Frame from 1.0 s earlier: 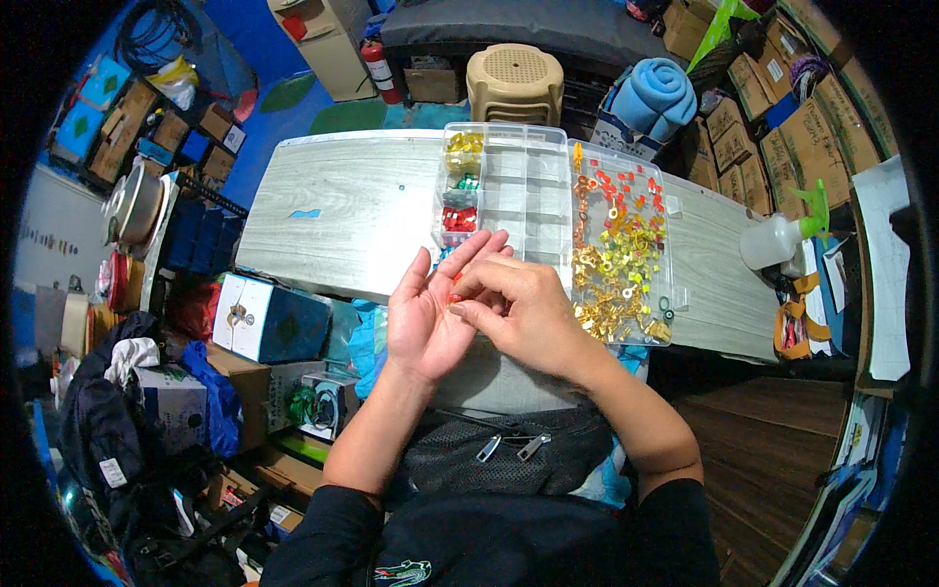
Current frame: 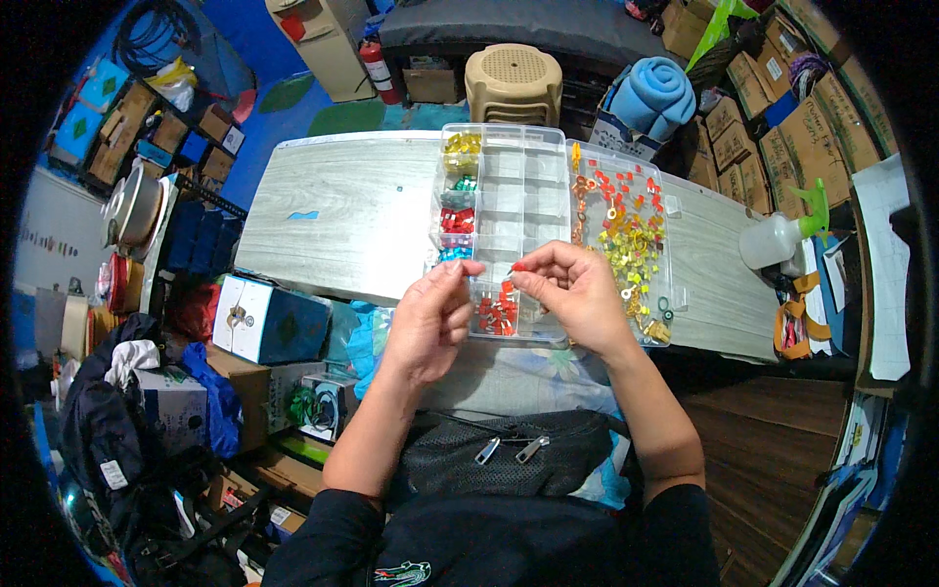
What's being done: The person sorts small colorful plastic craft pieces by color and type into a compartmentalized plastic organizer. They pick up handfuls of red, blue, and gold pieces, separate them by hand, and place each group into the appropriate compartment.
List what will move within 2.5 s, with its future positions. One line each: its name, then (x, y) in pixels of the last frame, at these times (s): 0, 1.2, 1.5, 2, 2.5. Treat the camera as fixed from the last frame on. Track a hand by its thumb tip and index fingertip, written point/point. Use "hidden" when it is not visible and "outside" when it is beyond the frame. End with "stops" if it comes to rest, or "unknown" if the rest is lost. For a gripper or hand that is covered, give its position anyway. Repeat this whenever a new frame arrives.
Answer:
left hand: (449, 258)/(483, 260) (470, 269)/(475, 272) (413, 241)/(438, 223) (389, 235)/(461, 212) (404, 242)/(477, 222)
right hand: (514, 281)/(515, 275) (515, 287)/(517, 281) (507, 293)/(507, 284) (487, 294)/(488, 274) (471, 303)/(469, 280)

